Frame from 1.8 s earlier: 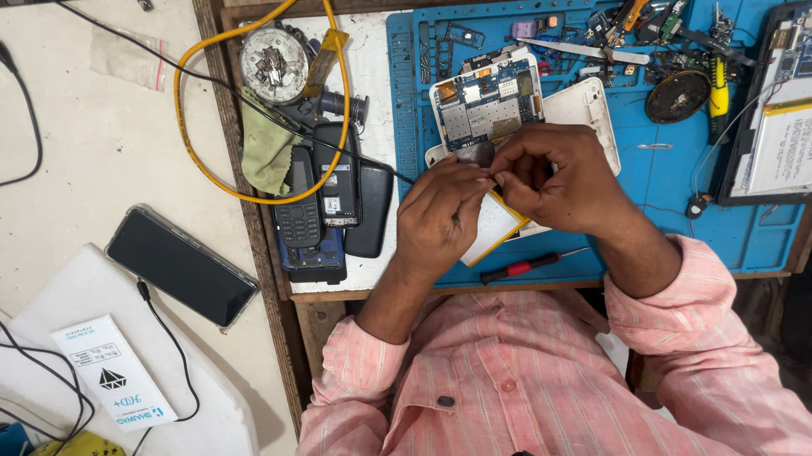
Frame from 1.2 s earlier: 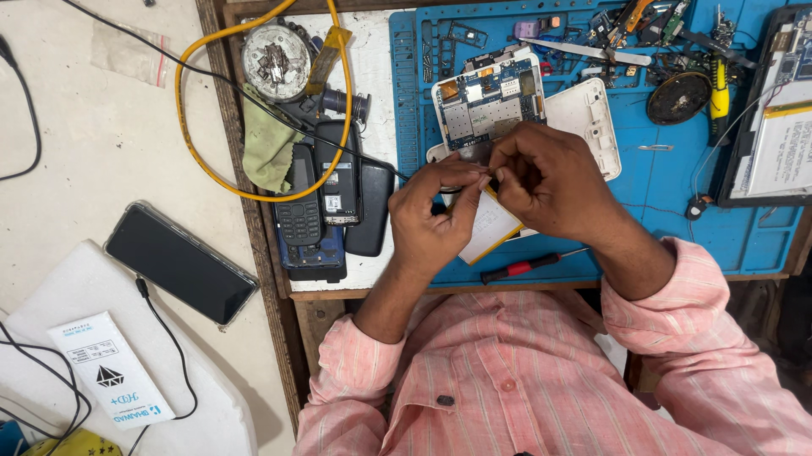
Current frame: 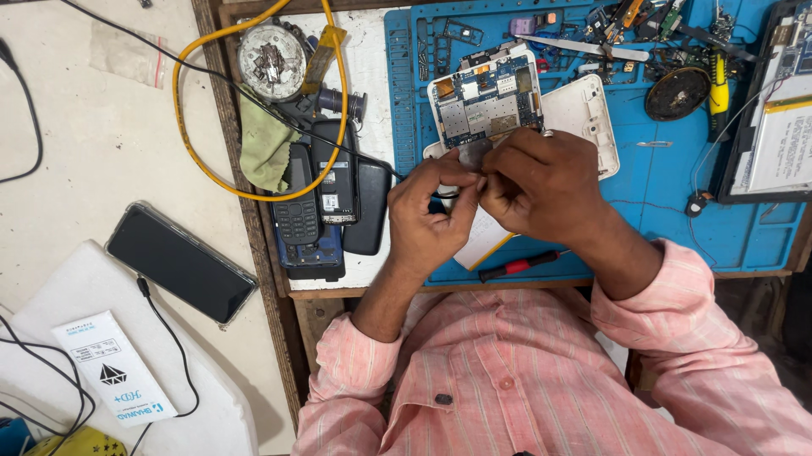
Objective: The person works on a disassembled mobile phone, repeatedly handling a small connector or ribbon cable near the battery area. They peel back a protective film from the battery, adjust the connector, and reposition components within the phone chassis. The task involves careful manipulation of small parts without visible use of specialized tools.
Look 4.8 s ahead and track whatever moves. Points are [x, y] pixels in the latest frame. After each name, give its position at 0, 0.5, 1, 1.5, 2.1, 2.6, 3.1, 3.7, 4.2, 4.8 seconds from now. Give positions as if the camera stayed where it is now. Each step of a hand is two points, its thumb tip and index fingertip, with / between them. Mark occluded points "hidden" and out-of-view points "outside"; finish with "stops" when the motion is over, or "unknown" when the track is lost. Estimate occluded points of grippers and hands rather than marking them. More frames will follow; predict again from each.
flat silver battery with yellow tape edges: [483, 231] [492, 223] [499, 223] [505, 222] [507, 224] [498, 226] [489, 229] [476, 233] [473, 236] [479, 220]
left hand: [475, 180]/[469, 180] [476, 173]/[466, 174] [473, 172]/[461, 171] [467, 169]/[453, 168] [479, 175]/[467, 172] [482, 177]/[472, 173] [475, 178]/[465, 174] [469, 179]/[462, 175] [469, 180]/[466, 180] [452, 167]/[441, 166]
right hand: [494, 170]/[497, 170] [519, 151]/[520, 142] [506, 171]/[508, 157] [514, 180]/[528, 164] [512, 178]/[513, 158] [500, 175]/[508, 164] [500, 177]/[506, 150] [480, 179]/[505, 152] [483, 176]/[497, 166] [521, 140]/[540, 119]

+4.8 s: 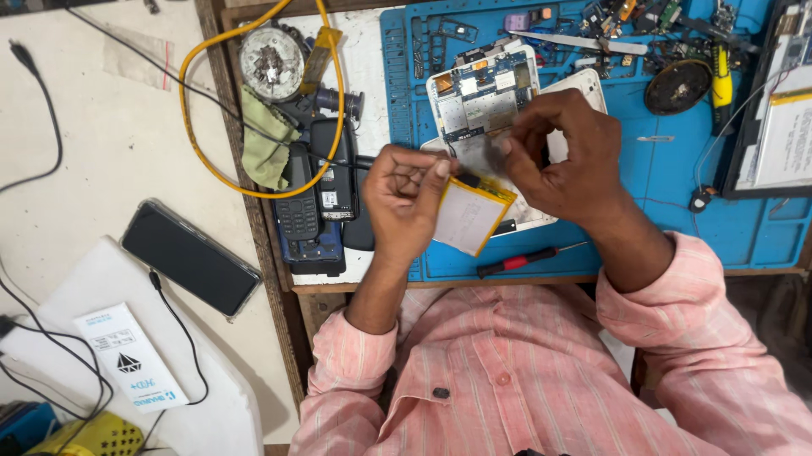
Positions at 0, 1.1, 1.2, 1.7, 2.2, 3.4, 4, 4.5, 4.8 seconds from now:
flat silver battery with yellow tape edges: [469, 215] [486, 204] [489, 203] [492, 203] [486, 204] [484, 212] [470, 217] stops
small metal scalpel blade: [655, 138] [655, 138] [653, 138] [646, 138] hidden [616, 150] [503, 169] [477, 163] [460, 159]
left hand: [443, 164]/[431, 163] [446, 150]/[435, 155] [452, 151]/[438, 153] [461, 155]/[446, 155] [460, 155]/[447, 155] [462, 162]/[452, 159] [457, 165]/[448, 164] stops
right hand: [508, 136]/[525, 115] [547, 129]/[548, 118] [629, 115]/[629, 102] [681, 145]/[687, 129] [673, 148]/[680, 123] [641, 159]/[646, 148] [511, 180]/[511, 167] [512, 173]/[508, 151] [490, 170]/[486, 156]

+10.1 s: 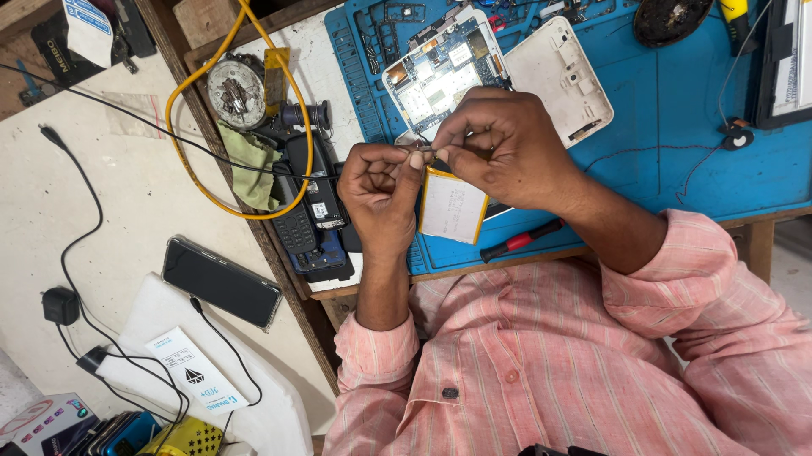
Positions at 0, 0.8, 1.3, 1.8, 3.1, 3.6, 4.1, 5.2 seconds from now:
flat silver battery with yellow tape edges: [454, 206] [454, 206] [453, 207] [454, 206] [451, 208] [443, 212] [429, 225] [426, 224]
right hand: [448, 152]/[440, 146] [448, 151]/[441, 146] [447, 152]/[443, 145] [445, 150]/[443, 144] [444, 152]/[440, 145] [598, 112]/[592, 103] [466, 160]/[459, 149] [442, 160]/[438, 150]

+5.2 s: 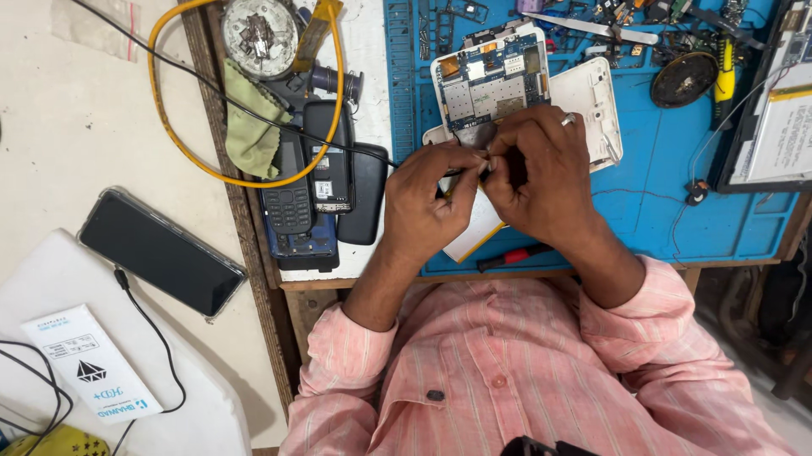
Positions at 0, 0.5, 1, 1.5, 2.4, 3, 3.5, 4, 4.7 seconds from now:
flat silver battery with yellow tape edges: [473, 222] [470, 221] [470, 222] [478, 222] [508, 215] [508, 220] [505, 220] [503, 219] [490, 224]
left hand: [474, 164]/[474, 159] [474, 166]/[473, 158] [474, 169]/[475, 160] [481, 167]/[479, 157] [495, 161]/[490, 156] [512, 161]/[506, 159] [507, 161]/[500, 160] [497, 161]/[491, 157] [487, 167]/[481, 163]
right hand: [498, 161]/[502, 149] [499, 159]/[505, 148] [500, 162]/[506, 149] [508, 165]/[515, 149] [531, 166]/[541, 151] [527, 165]/[537, 148] [525, 159]/[534, 149] [524, 155]/[524, 144] [512, 158]/[510, 155]

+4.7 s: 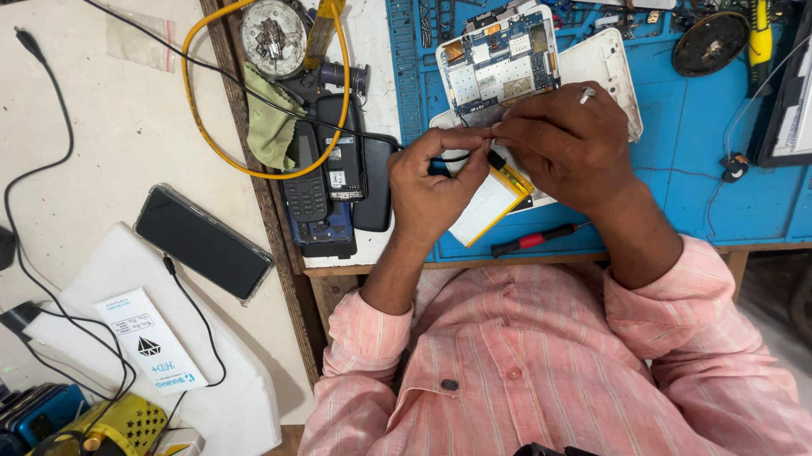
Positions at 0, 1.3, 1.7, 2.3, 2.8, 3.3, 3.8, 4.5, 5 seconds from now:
left hand: [483, 146]/[475, 142] [484, 145]/[480, 137] [488, 148]/[481, 129] [493, 153]/[485, 130] [497, 152]/[491, 128] [500, 149]/[492, 127] [503, 148]/[494, 130] [501, 149]/[493, 133] [497, 149]/[495, 141]

